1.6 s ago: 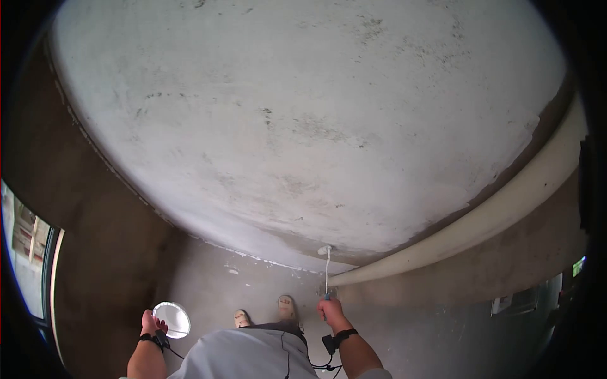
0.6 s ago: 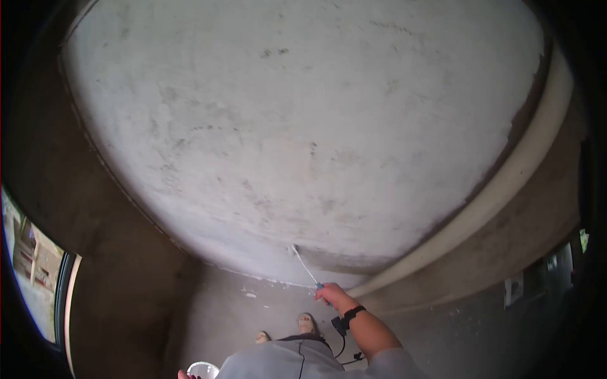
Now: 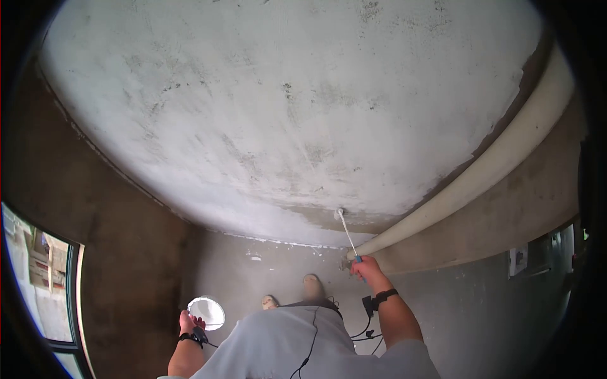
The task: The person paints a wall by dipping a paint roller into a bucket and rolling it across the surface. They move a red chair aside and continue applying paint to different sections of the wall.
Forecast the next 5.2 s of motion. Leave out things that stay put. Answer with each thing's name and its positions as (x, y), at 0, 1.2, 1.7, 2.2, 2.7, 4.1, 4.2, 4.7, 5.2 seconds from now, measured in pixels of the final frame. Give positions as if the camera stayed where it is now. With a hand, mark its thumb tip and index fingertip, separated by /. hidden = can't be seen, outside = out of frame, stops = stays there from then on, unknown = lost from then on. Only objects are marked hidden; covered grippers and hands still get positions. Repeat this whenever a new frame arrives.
small paint roller with blue handle: (348, 237) (353, 236) (372, 257) (351, 267) (324, 246) (296, 243) (271, 240) (215, 229) (190, 198)
white paint bucket: (206, 314) (214, 331) (208, 306) (200, 308) (196, 329) (155, 283) (154, 283) (153, 299) (166, 324)
left hand: (189, 311)/(193, 316) (197, 325)/(201, 329) (195, 300)/(201, 305) (188, 296)/(193, 297) (182, 322)/(187, 324) (145, 279)/(146, 284) (146, 280)/(147, 284) (147, 294)/(151, 297) (155, 322)/(161, 322)
right hand: (356, 269)/(356, 267) (356, 268)/(358, 267) (361, 289)/(362, 286) (340, 296)/(339, 294) (328, 277)/(329, 274) (281, 270)/(285, 271) (261, 272)/(266, 273) (222, 259)/(228, 255) (197, 223)/(203, 223)

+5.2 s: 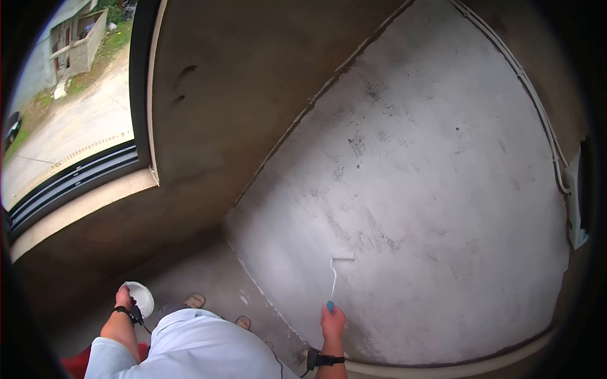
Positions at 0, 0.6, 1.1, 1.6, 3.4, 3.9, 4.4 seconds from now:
small paint roller with blue handle: (334, 281) (322, 239) (348, 311) (353, 323) hidden (310, 293) (301, 282)
white paint bucket: (138, 299) (136, 317) (147, 297) (171, 294) hidden (153, 348) (152, 360)
left hand: (128, 287)/(131, 290) (118, 301)/(123, 304) (136, 285)/(140, 288) (156, 280)/(159, 284) unknown
right hand: (327, 307)/(328, 308) (318, 266)/(315, 271) (341, 333)/(339, 334) (347, 344)/(344, 342) unknown

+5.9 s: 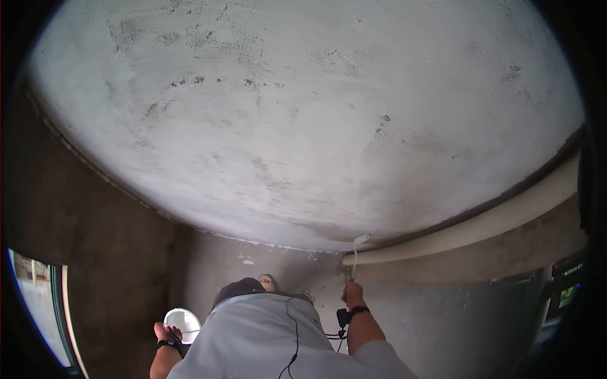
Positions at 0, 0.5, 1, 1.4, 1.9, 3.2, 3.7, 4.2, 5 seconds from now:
small paint roller with blue handle: (355, 262) (341, 260) (291, 250) (218, 235) (176, 229) (279, 337) (262, 335) (133, 242) (116, 191)
white paint bucket: (182, 326) (181, 333) (164, 332) (149, 333) (154, 342) (129, 285) (116, 267) (100, 262) (105, 257)
left hand: (161, 323)/(167, 325) (161, 333)/(167, 336) (148, 333)/(153, 336) (141, 335)/(145, 337) (146, 342)/(149, 343) (119, 276)/(124, 280) (115, 261)/(118, 264) (103, 257)/(109, 257) (110, 257)/(115, 257)
right hand: (347, 280)/(348, 285) (335, 281)/(336, 286) (295, 274)/(300, 278) (229, 253)/(234, 258) (184, 243)/(189, 250) (281, 337)/(280, 339) (264, 337)/(260, 340) (136, 270)/(140, 275) (117, 227)/(125, 234)

